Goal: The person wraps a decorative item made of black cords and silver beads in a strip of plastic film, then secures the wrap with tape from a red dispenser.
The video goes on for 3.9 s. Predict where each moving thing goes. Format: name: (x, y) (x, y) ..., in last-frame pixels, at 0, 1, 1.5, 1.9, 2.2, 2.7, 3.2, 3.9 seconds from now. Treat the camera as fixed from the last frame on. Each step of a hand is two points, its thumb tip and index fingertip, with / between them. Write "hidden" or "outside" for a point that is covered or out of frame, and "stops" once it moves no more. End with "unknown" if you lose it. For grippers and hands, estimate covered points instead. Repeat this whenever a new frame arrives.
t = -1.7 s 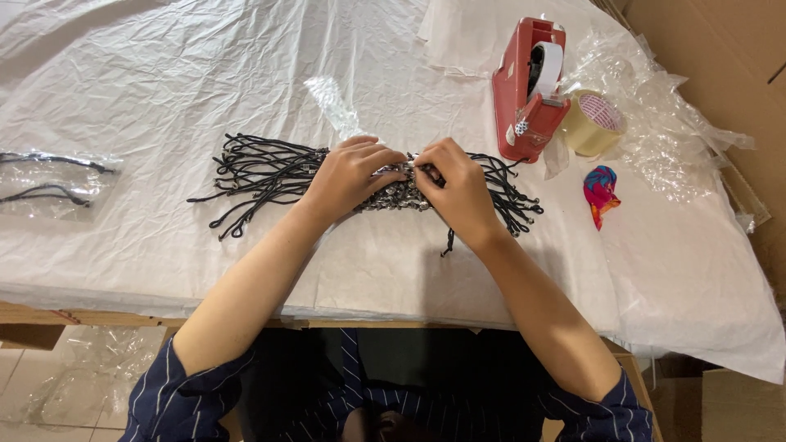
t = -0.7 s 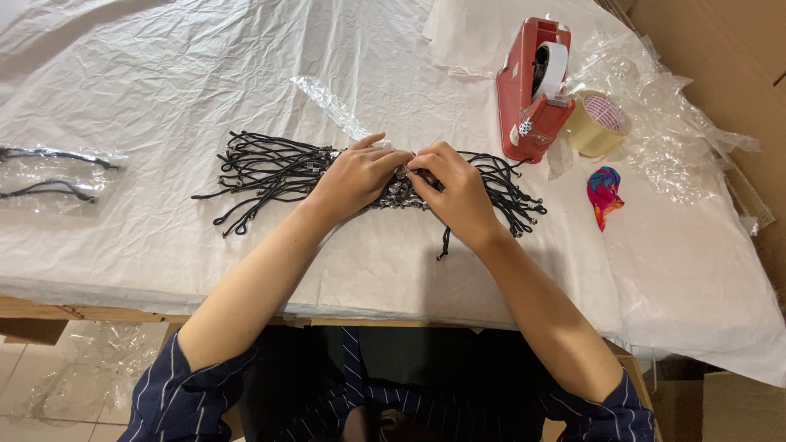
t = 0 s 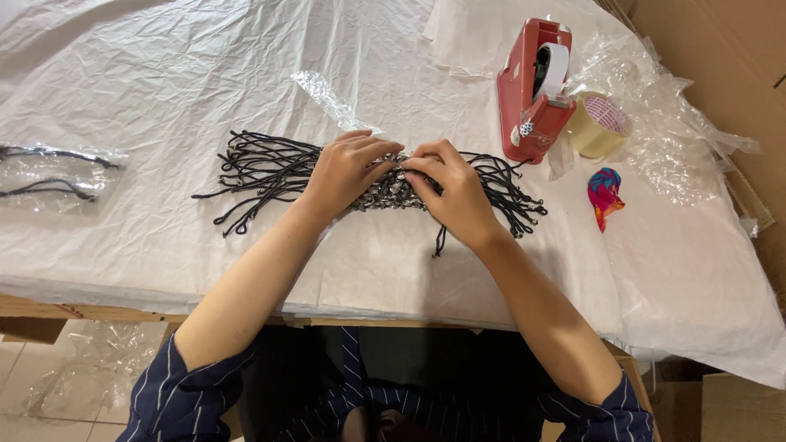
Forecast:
black cord bracelet with silver beads: (424, 177) (415, 151) (422, 159) (417, 164) (413, 167) (418, 170) (414, 167) (439, 92)
narrow clear plastic sleeve: (334, 107) (334, 103) (334, 110) (334, 108) (333, 110) (335, 110) (335, 110) (387, 127)
left hand: (396, 162)/(401, 148) (395, 144)/(396, 133) (408, 169)/(400, 152) (402, 168)/(402, 154) (403, 168)/(401, 157) (408, 173)/(405, 161) (410, 171)/(404, 156) (402, 143)/(399, 129)
right hand: (407, 174)/(404, 169) (413, 176)/(417, 139) (419, 159)/(415, 154) (407, 174)/(411, 152) (407, 166)/(404, 162) (409, 172)/(403, 170) (414, 168)/(408, 162) (441, 92)/(450, 79)

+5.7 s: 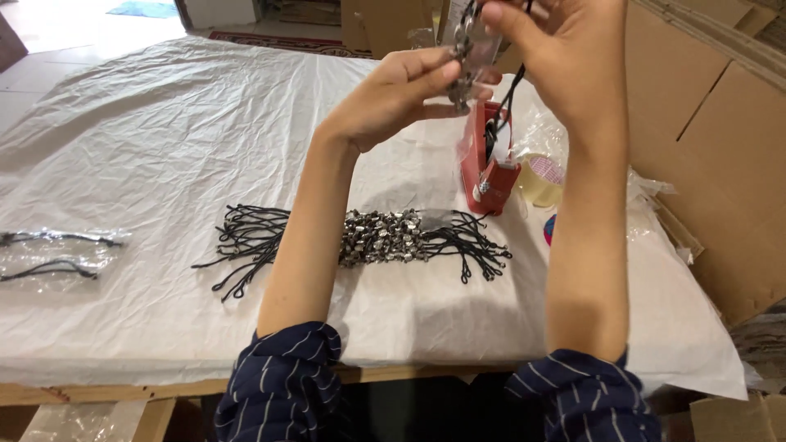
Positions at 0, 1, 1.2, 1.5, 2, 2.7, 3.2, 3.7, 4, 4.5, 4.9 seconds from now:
black cord bracelet with silver beads: (469, 49) (445, 93) (441, 107) (425, 74) (423, 84) (389, 47) (328, 28) (389, 66) (408, 89) (422, 90) (431, 94)
narrow clear plastic sleeve: (452, 129) (427, 142) (424, 142) (402, 140) (402, 153) (376, 110) (344, 82) (364, 140) (378, 145) stops
left hand: (457, 69)/(488, 67) (447, 111)/(466, 103) (453, 111)/(467, 114) (426, 67)/(442, 69) (429, 83)/(445, 83) (399, 38)/(418, 34) outside (403, 66)/(416, 51) (424, 84)/(438, 81) (429, 90)/(442, 95) (437, 99)/(448, 107)
right hand: (479, 11)/outside (465, 51)/(466, 50) (460, 60)/(460, 57) (449, 112)/(472, 9) (494, 27)/(493, 22) outside (457, 10)/(430, 3) (448, 24)/(444, 15) (466, 17)/(467, 12) (487, 42)/(485, 23) (478, 20)/(486, 26)

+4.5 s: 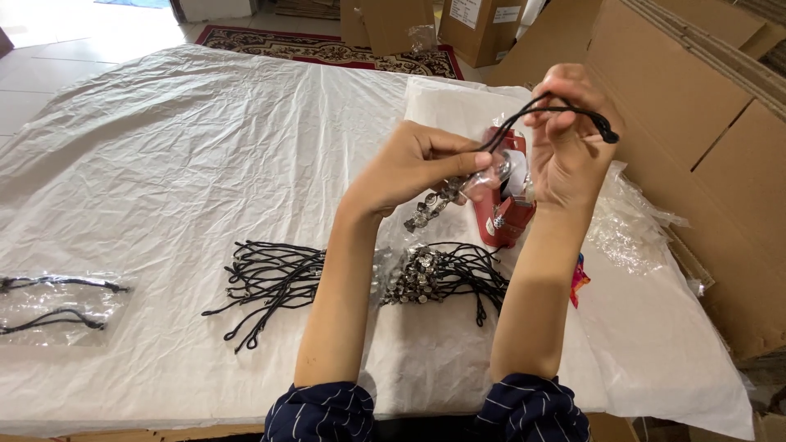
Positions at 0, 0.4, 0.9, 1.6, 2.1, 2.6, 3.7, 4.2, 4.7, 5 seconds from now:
black cord bracelet with silver beads: (479, 157) (488, 162) (477, 165) (472, 171) (446, 141) (455, 125) (459, 156) (463, 177) (473, 178) (476, 183)
narrow clear plastic sleeve: (430, 215) (432, 215) (432, 218) (434, 220) (434, 191) (443, 168) (427, 208) (435, 219) (443, 219) (450, 219)
left hand: (490, 163)/(500, 163) (497, 170)/(503, 173) (492, 158)/(502, 157) (486, 166)/(483, 178) (459, 109)/(468, 97) (446, 103)/(449, 84) (462, 132)/(466, 131) (481, 144)/(484, 144) (493, 151)/(495, 148) (495, 152)/(500, 142)
right hand: (557, 115)/(552, 89) (553, 95)/(554, 94) (528, 104)/(532, 106) (516, 100)/(515, 113) (464, 136)/(461, 127) (472, 104)/(474, 101) (498, 92)/(500, 93) (500, 101)/(487, 110) (559, 88)/(564, 83) (563, 91)/(572, 92)

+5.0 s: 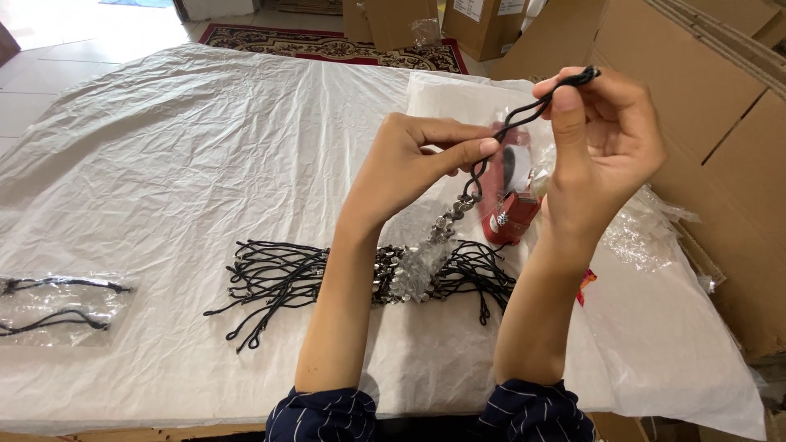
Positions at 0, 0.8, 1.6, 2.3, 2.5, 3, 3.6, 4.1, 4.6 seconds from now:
black cord bracelet with silver beads: (475, 178) (447, 146) (466, 171) (437, 194) (427, 175) (419, 149) (404, 165) (418, 164) (416, 168)
narrow clear plastic sleeve: (450, 215) (440, 177) (469, 178) (450, 170) (430, 157) (420, 149) (405, 160) (416, 160) (417, 167)
left hand: (494, 146)/(500, 135) (457, 105)/(460, 94) (414, 79)/(433, 81) (467, 139)/(469, 133) (429, 97)/(427, 86) (417, 150)/(420, 139) (398, 160)/(399, 148) (400, 171)/(407, 159) (473, 213)/(473, 216)
right hand: (563, 81)/(573, 82) (489, 102)/(491, 103) (534, 89)/(533, 96) (540, 74)/(531, 77) (449, 179)/(444, 114) (391, 168)/(399, 154) (445, 154)/(430, 125) (422, 168)/(428, 164) (430, 251)/(431, 251)

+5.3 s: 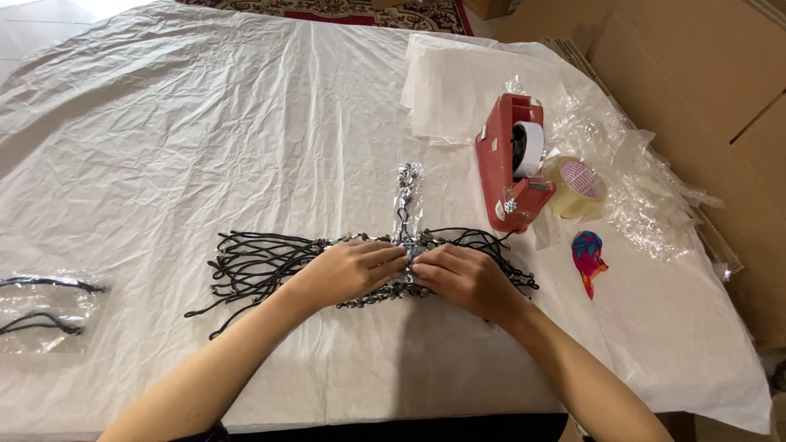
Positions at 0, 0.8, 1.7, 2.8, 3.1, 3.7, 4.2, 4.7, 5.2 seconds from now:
black cord bracelet with silver beads: (405, 209) (397, 227) (415, 301) (408, 301) stops
narrow clear plastic sleeve: (407, 215) (400, 238) (415, 302) (410, 307) stops
left hand: (398, 273)/(406, 263) (408, 300)/(413, 299) (414, 385)/(422, 376) (402, 408)/(411, 389) (404, 407)/(406, 384) (418, 398)/(418, 366) (418, 388)/(422, 367) stops
right hand: (416, 274)/(413, 270) (427, 259)/(415, 245) (409, 319)/(401, 286) (438, 380)/(432, 361) (435, 380)/(431, 364) (433, 381)/(427, 363) (423, 331)/(428, 319) (420, 324)/(428, 326) (545, 199)/(556, 193)

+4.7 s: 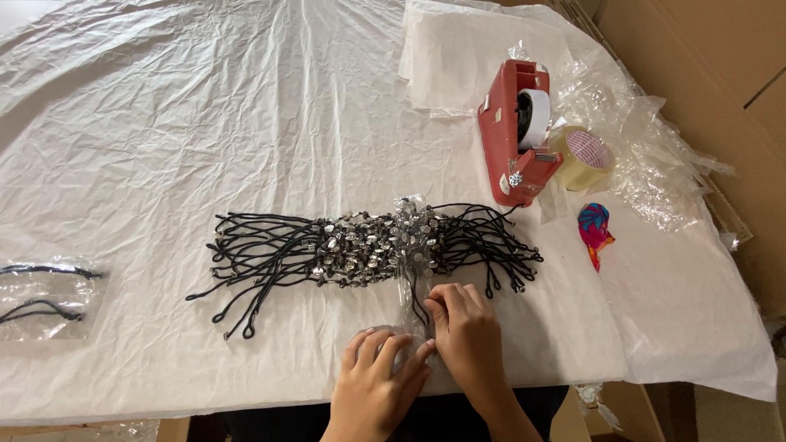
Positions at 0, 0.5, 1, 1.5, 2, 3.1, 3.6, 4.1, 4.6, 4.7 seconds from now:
piece of clear tape: hidden hidden hidden hidden hidden hidden hidden hidden (545, 165) (521, 182)
right hand: (427, 300)/(436, 302) (557, 169)/(567, 163) (547, 144)/(551, 148) (557, 152)/(559, 157) (552, 165)/(555, 164) (549, 156)/(541, 166) (550, 160)/(533, 176) (551, 162)/(532, 177) (551, 164)/(530, 178) (536, 175)/(520, 188)

